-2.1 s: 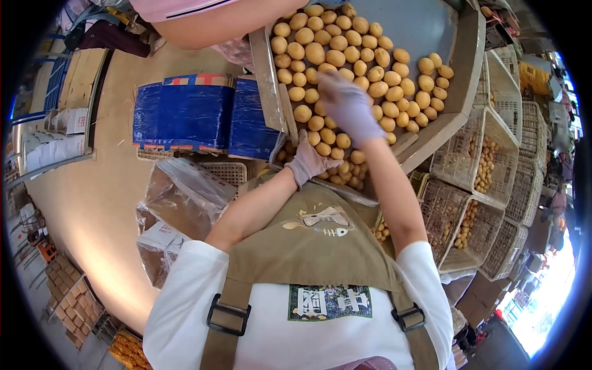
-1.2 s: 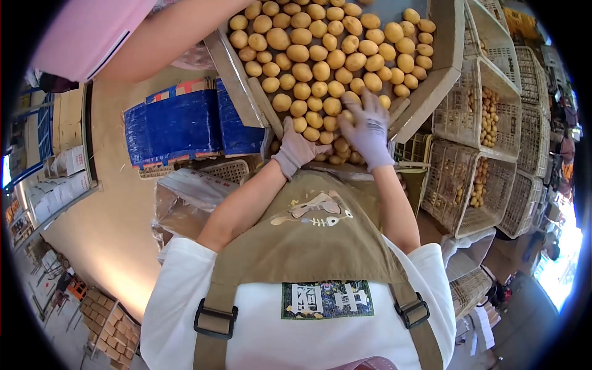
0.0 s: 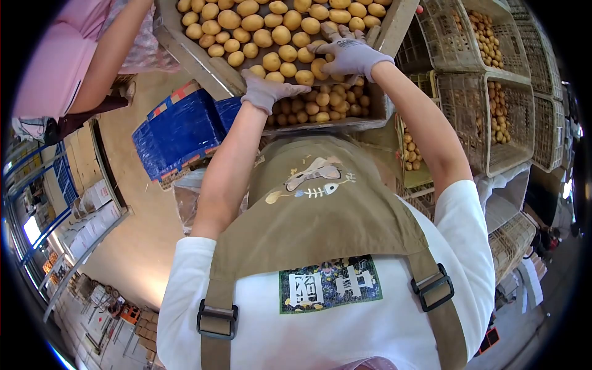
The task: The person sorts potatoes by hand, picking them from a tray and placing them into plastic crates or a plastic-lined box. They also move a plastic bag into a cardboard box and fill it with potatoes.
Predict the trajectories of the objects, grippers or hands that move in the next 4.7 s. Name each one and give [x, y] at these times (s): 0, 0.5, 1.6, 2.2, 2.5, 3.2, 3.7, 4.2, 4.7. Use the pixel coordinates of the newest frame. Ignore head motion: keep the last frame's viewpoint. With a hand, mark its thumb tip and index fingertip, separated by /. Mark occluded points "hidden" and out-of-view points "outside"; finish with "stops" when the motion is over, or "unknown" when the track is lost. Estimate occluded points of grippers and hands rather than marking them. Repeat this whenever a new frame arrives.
plastic-lined cardboard box: [192, 196] [192, 196] [209, 204] [246, 206] [242, 216] [241, 218] [236, 218] [265, 158] [293, 122]
left hand: [251, 63]/[286, 64] [259, 81]/[283, 77] [232, 185]/[232, 191] [267, 242]/[263, 242] [267, 249]/[265, 248] [271, 252]/[268, 252] [270, 251]/[269, 244] [269, 196]/[271, 188] [291, 154]/[298, 141]
right hand: [326, 64]/[313, 44] [275, 82]/[261, 54] [278, 76]/[264, 61] stops

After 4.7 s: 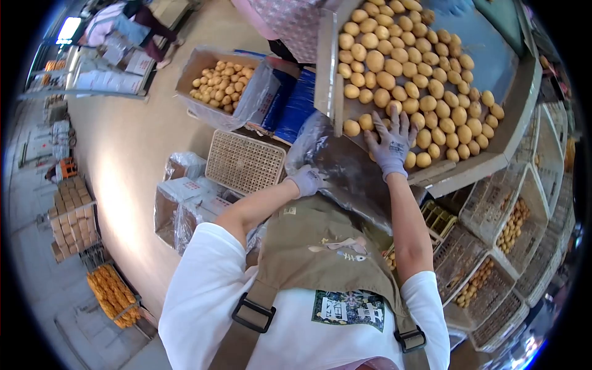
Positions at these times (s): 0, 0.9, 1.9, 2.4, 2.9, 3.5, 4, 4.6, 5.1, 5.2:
plastic-lined cardboard box: [344, 171] [362, 180] stops
large yellow potato: hidden [406, 142] [400, 147] [419, 165] [421, 164] [418, 176] [418, 171] [426, 162] [422, 160] [418, 159]
left hand: [318, 189]/[330, 184] [354, 119]/[383, 133] [352, 125]/[382, 139] [356, 124]/[385, 138] [354, 125]/[384, 139] [355, 126]/[382, 139] [356, 125]/[384, 137] [355, 125]/[381, 137] stops
right hand: [368, 132]/[375, 115] [392, 163]/[401, 147] [394, 155]/[406, 142] [403, 164]/[416, 152] [434, 163]/[420, 149] [413, 170]/[417, 161] [430, 168]/[423, 151] [440, 168]/[425, 147] [441, 163]/[422, 145] [436, 161]/[418, 146]

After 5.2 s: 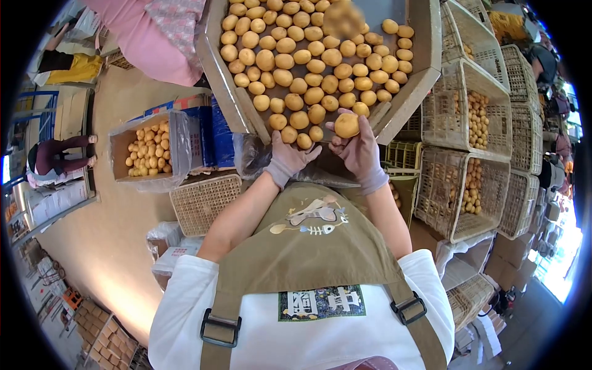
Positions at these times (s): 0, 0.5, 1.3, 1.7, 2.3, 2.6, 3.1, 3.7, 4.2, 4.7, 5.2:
large yellow potato: [347, 125] [338, 116] hidden hidden hidden hidden hidden hidden hidden hidden hidden
blemished yellow potato: [299, 119] [299, 119] [299, 119] [299, 119] [299, 119] [286, 128] hidden hidden hidden hidden hidden
yellow potato: hidden hidden hidden hidden hidden hidden hidden [330, 74] [336, 74] [417, 161] hidden
right hand: [365, 116]/[341, 111] [355, 118]/[346, 98] [498, 82]/[515, 66] [340, 131]/[340, 109] [322, 133]/[317, 119] [286, 131]/[282, 122] [535, 74]/[551, 69] [336, 131]/[338, 116] [332, 87]/[330, 74] [406, 162]/[422, 148] [437, 92]/[449, 81]

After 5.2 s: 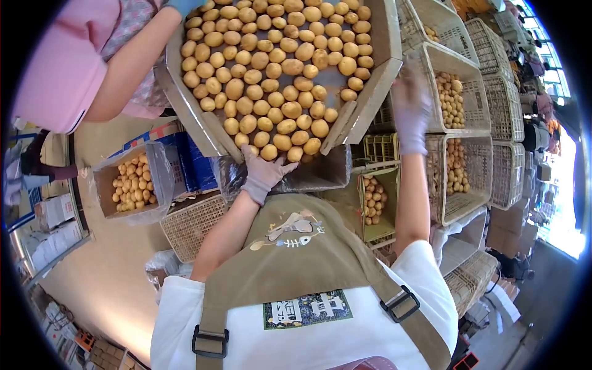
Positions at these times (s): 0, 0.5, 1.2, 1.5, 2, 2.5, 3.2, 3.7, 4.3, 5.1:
oval yellow potato: hidden hidden [335, 102] [335, 102] [326, 102] [331, 116] hidden hidden hidden hidden
round yellow potato: hidden hidden hidden hidden hidden hidden [296, 106] [308, 115] hidden hidden
left hand: [242, 141]/[274, 133] [238, 144]/[273, 134] [240, 144]/[274, 135] [252, 145]/[266, 145] [241, 142]/[269, 135] [244, 141]/[274, 132] [245, 140]/[271, 132] [246, 138]/[272, 129] [261, 141]/[273, 139] [238, 139]/[274, 134]
right hand: [398, 81]/[410, 68] [320, 82]/[310, 65] [356, 162]/[358, 144] [305, 153]/[303, 138] [329, 106]/[330, 99] [333, 126]/[333, 104] [296, 112]/[303, 95] [319, 116]/[309, 103] [302, 124]/[303, 104] [288, 86]/[290, 71]

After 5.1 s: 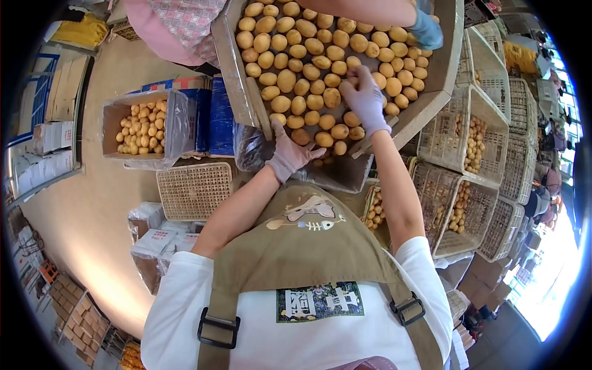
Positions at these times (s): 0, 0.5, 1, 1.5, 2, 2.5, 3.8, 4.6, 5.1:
yellow potato: [352, 81] [344, 83] [491, 139] hidden hidden hidden hidden hidden hidden
yellow potato: hidden hidden hidden [342, 105] [467, 116] hidden hidden hidden hidden
yellow potato: hidden hidden hidden hidden hidden hidden hidden [331, 93] [354, 120]
right hand: [343, 82]/[349, 68] [339, 88]/[341, 70] [462, 147]/[475, 133] [340, 118]/[339, 103] [422, 122]/[437, 111] [350, 114]/[356, 101] [319, 97]/[317, 83] [331, 96]/[333, 86] [353, 129]/[352, 114]

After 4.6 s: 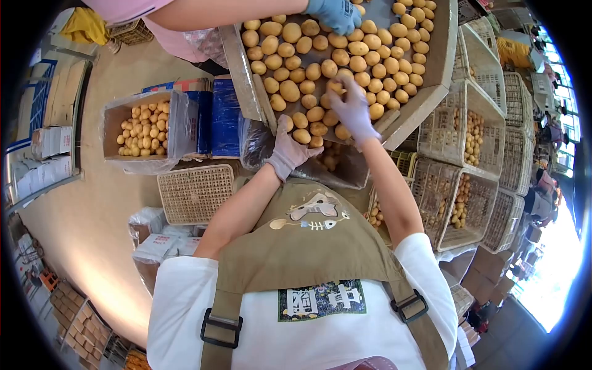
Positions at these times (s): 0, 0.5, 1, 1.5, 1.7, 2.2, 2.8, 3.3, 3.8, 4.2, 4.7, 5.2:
yellow potato: [337, 87] [359, 112] [363, 121] hidden hidden hidden hidden hidden hidden hidden hidden hidden
left hand: [283, 114]/[307, 116] [283, 111]/[314, 115] [280, 113]/[309, 114] [293, 117]/[310, 121] [294, 124]/[299, 125] [281, 113]/[305, 121] [293, 119]/[305, 120] [291, 116]/[301, 118] [292, 122]/[300, 122] [278, 113]/[302, 122] [293, 118]/[303, 123] [295, 120]/[304, 121]
right hand: [336, 90]/[338, 81] [359, 121]/[358, 106] [363, 140]/[361, 121] [350, 133]/[355, 114] [352, 114]/[356, 101] [341, 116]/[346, 101] [349, 96]/[357, 77] [334, 125]/[333, 102] [337, 124]/[332, 104] [340, 109]/[346, 85] [336, 105]/[343, 82] [296, 113]/[290, 100]

